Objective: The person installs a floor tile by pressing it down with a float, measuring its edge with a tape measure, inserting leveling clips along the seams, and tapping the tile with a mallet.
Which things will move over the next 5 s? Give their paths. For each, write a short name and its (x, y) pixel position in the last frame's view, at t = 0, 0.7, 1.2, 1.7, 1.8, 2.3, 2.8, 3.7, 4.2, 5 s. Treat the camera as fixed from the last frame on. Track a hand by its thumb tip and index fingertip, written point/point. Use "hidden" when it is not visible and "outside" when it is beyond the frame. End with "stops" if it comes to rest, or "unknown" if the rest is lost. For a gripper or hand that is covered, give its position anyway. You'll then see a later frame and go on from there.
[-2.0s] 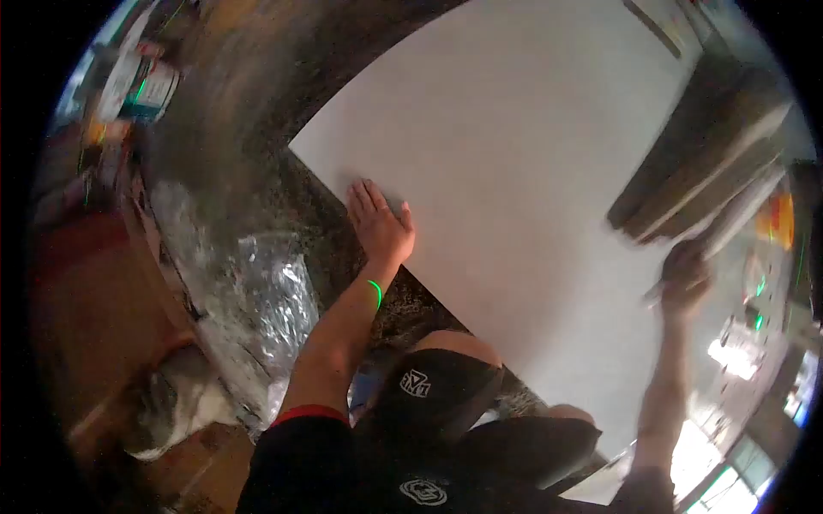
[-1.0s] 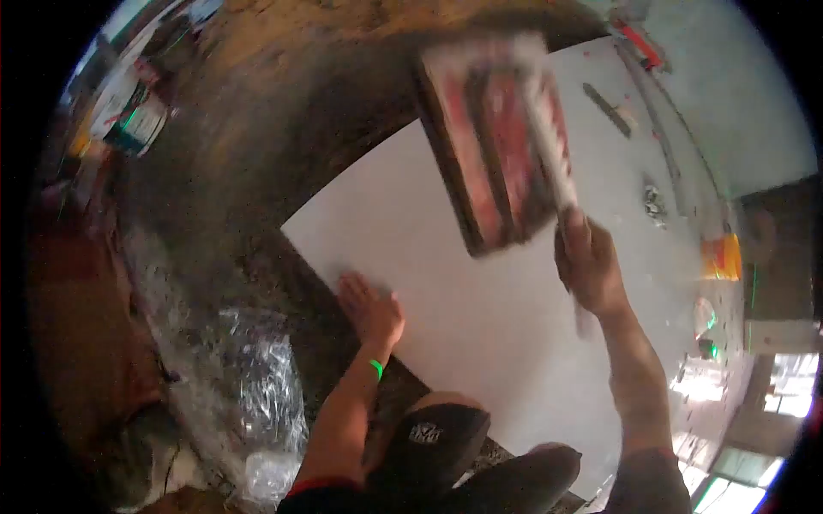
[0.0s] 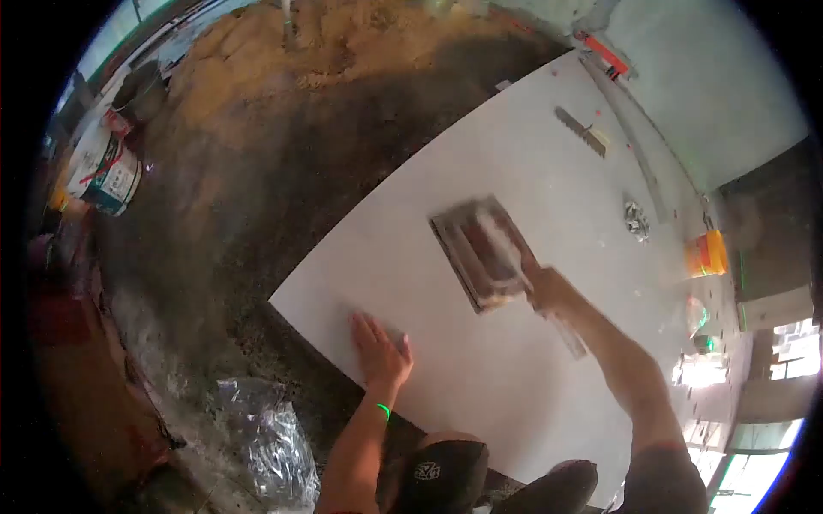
red tile float with white handle: (485, 253) (465, 128) (378, 209) (442, 312) (440, 313) (395, 318) (426, 229) (543, 310) (449, 41) (638, 251)
left hand: (404, 332)/(368, 312) (406, 337)/(370, 315) (397, 334)/(365, 314) (363, 345)/(336, 325) (353, 351)/(320, 334) (352, 354)/(319, 339) (356, 349)/(322, 332) (383, 327)/(353, 301) (396, 310)/(367, 284) (390, 305)/(367, 282)
right hand: (525, 263)/(524, 282) (520, 191)/(527, 210) (447, 234)/(456, 254) (475, 329)/(481, 335) (476, 334)/(485, 348) (432, 334)/(435, 324) (483, 304)/(486, 307) (553, 351)/(555, 335) (509, 144)/(498, 148) (649, 329)/(636, 335)

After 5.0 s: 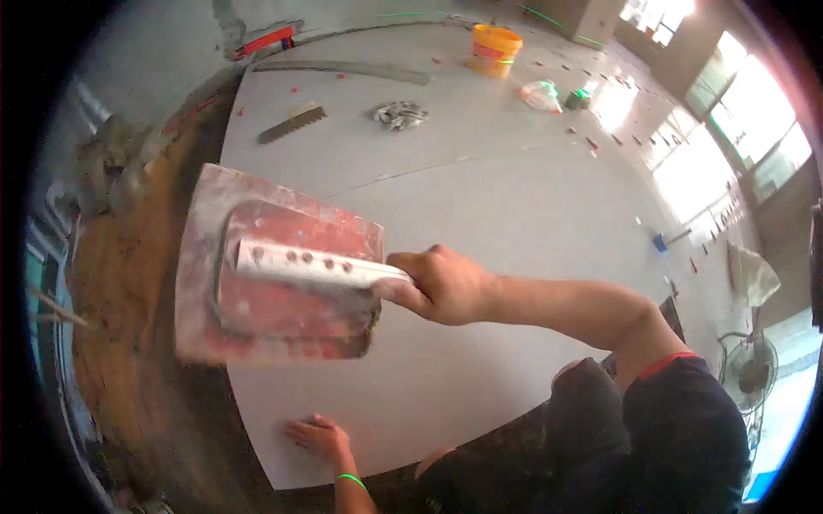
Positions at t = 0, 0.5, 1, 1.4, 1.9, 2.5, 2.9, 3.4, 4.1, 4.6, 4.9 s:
red tile float with white handle: (283, 267) (521, 247) (500, 234) (466, 103) (529, 241) (525, 244) (547, 165) (621, 157) (595, 207) (586, 209) (586, 238)
left hand: (314, 418)/(288, 423) (394, 348)/(359, 346) (438, 306)/(402, 297) unknown
right hand: (381, 287)/(401, 284) (543, 255)/(544, 275) (533, 232)/(532, 235) (540, 132)/(539, 159) (552, 247)/(553, 241) (553, 252)/(559, 273) (606, 189)/(598, 201) (652, 175)/(652, 196) (613, 216)/(614, 232) (605, 218)/(605, 233) (603, 251)/(599, 276)

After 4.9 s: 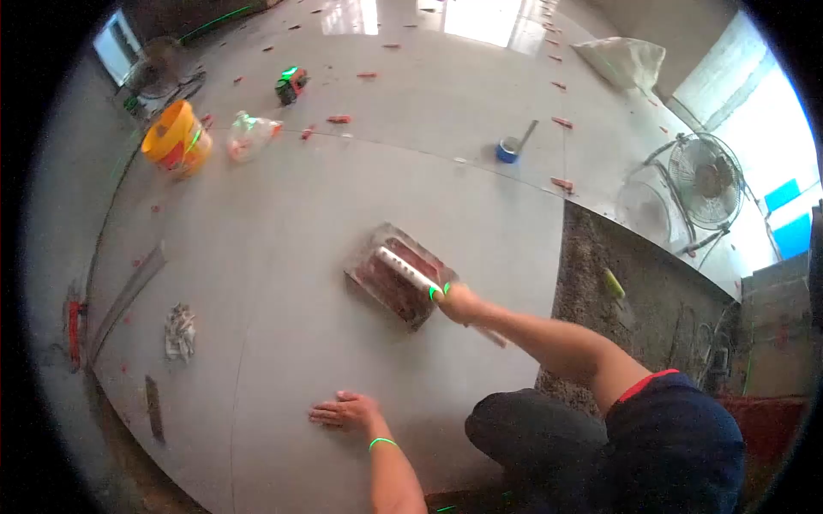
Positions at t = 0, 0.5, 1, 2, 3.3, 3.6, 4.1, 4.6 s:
red tile float with white handle: (401, 275) (496, 289) (485, 289) (312, 212) (414, 315) stops
upright ruler gauge with round blue base: (511, 149) (511, 149) (511, 149) (511, 149) (511, 149) (513, 151) (361, 445) outside
left hand: (338, 394)/(313, 406) (333, 391)/(310, 404) (330, 392)/(308, 403) (279, 346)/(250, 352) (391, 434)/(348, 438) (429, 460)/(399, 470) (438, 494)/outside outside
right hand: (427, 291)/(448, 308) (535, 327)/(535, 332) (514, 315)/(526, 323) (368, 197)/(380, 218) (482, 204)/(483, 192) (538, 132)/(530, 122) (437, 414)/(428, 410) (412, 442)/(386, 421)

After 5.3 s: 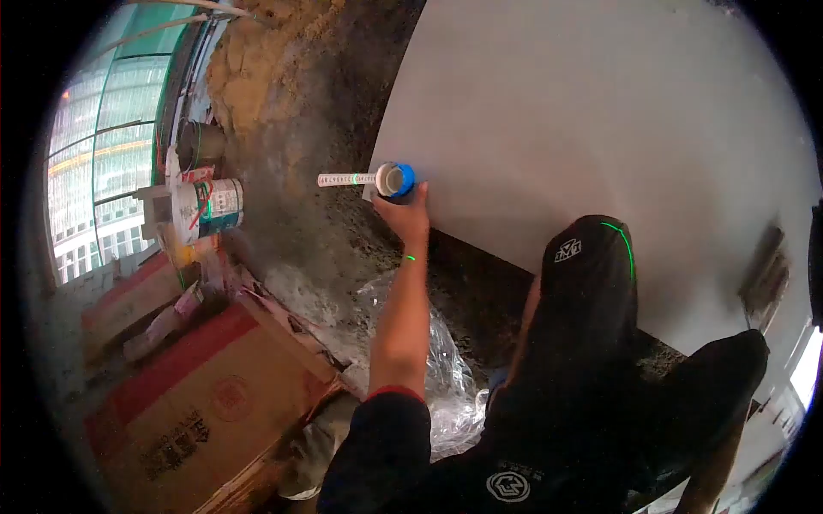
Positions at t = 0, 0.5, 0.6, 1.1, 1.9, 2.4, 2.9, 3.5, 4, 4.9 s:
red tile float with white handle: (766, 280) hidden hidden (719, 11) (556, 148) (552, 136) (476, 113) (501, 128) outside (513, 30)
left hand: (418, 186)/(375, 190) (455, 195)/(415, 202) (455, 195)/(414, 201) (450, 193)/(411, 200) (455, 199)/(420, 201) (454, 197)/(420, 200) (452, 197)/(417, 199) stops

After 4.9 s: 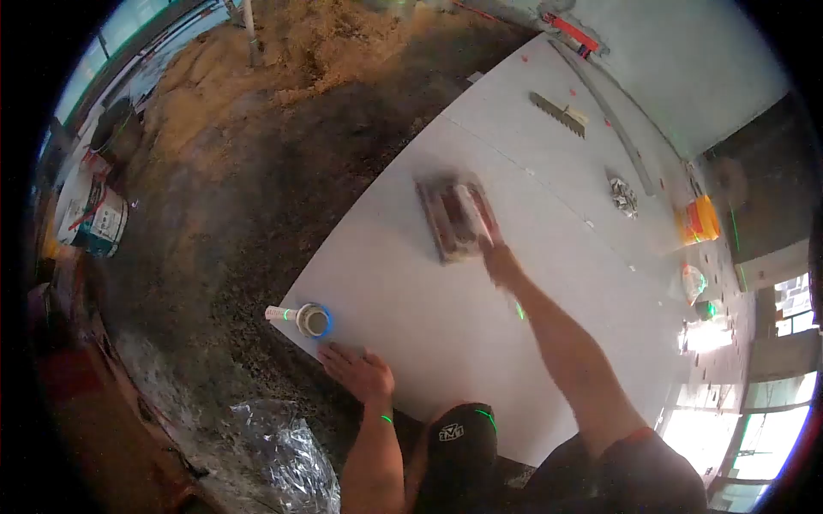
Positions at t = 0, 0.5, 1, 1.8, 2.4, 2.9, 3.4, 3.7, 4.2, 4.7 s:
red tile float with white handle: (459, 217) (461, 279) (431, 312) (506, 334) (554, 383) (628, 283) (481, 336) (440, 337) (386, 252) (486, 298)
left hand: (366, 351)/(330, 344) (368, 355)/(334, 347) (366, 347)/(329, 339) (366, 353)/(332, 347) (369, 353)/(337, 348) (408, 380)/(374, 372) (394, 378)/(359, 381) stops
right hand: (485, 234)/(488, 232) (511, 301)/(506, 321) (465, 322)/(464, 315) (550, 360)/(550, 370) (578, 404)/(578, 417) (645, 371)/(629, 372) (542, 369)/(542, 384) (489, 350)/(495, 349) (460, 327)/(467, 327) (552, 361)/(548, 366)

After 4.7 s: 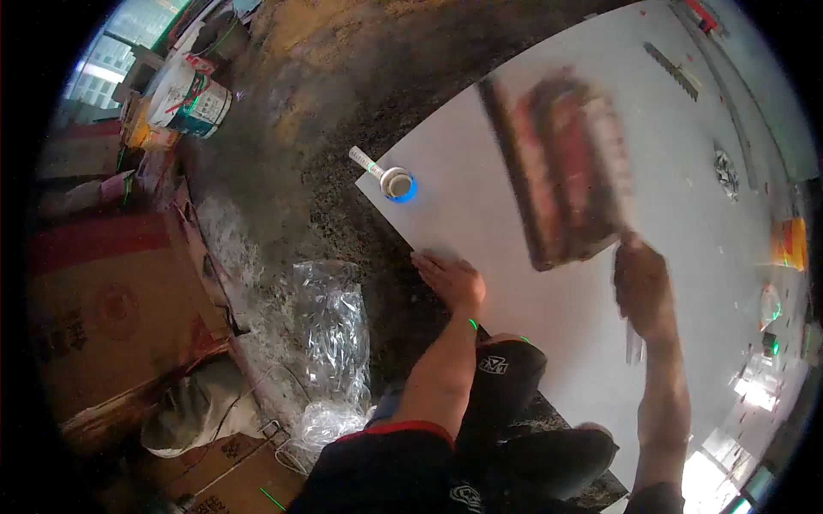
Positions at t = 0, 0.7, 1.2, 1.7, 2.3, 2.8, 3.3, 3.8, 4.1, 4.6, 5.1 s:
red tile float with white handle: (559, 167) (696, 243) (750, 329) (717, 392) (663, 422) (665, 400) (672, 350) (588, 234) (584, 200) (587, 235) (553, 69)
left hand: (456, 258)/(422, 253) (453, 259)/(436, 247) (466, 267)/(447, 254) (477, 268)/(460, 252) (507, 274)/(494, 254) (512, 272)/(500, 250) (481, 264)/(456, 243) (474, 257)/(438, 243) stops
right hand: (615, 256)/(610, 265) (692, 331)/(682, 329) (726, 376)/(710, 379) (688, 436)/(674, 434) (656, 442)/(644, 443) (649, 420)/(644, 423) (667, 369)/(657, 371) (624, 294)/(621, 288) (629, 241)/(625, 238) (610, 253)/(608, 240) (641, 139)/(627, 141)

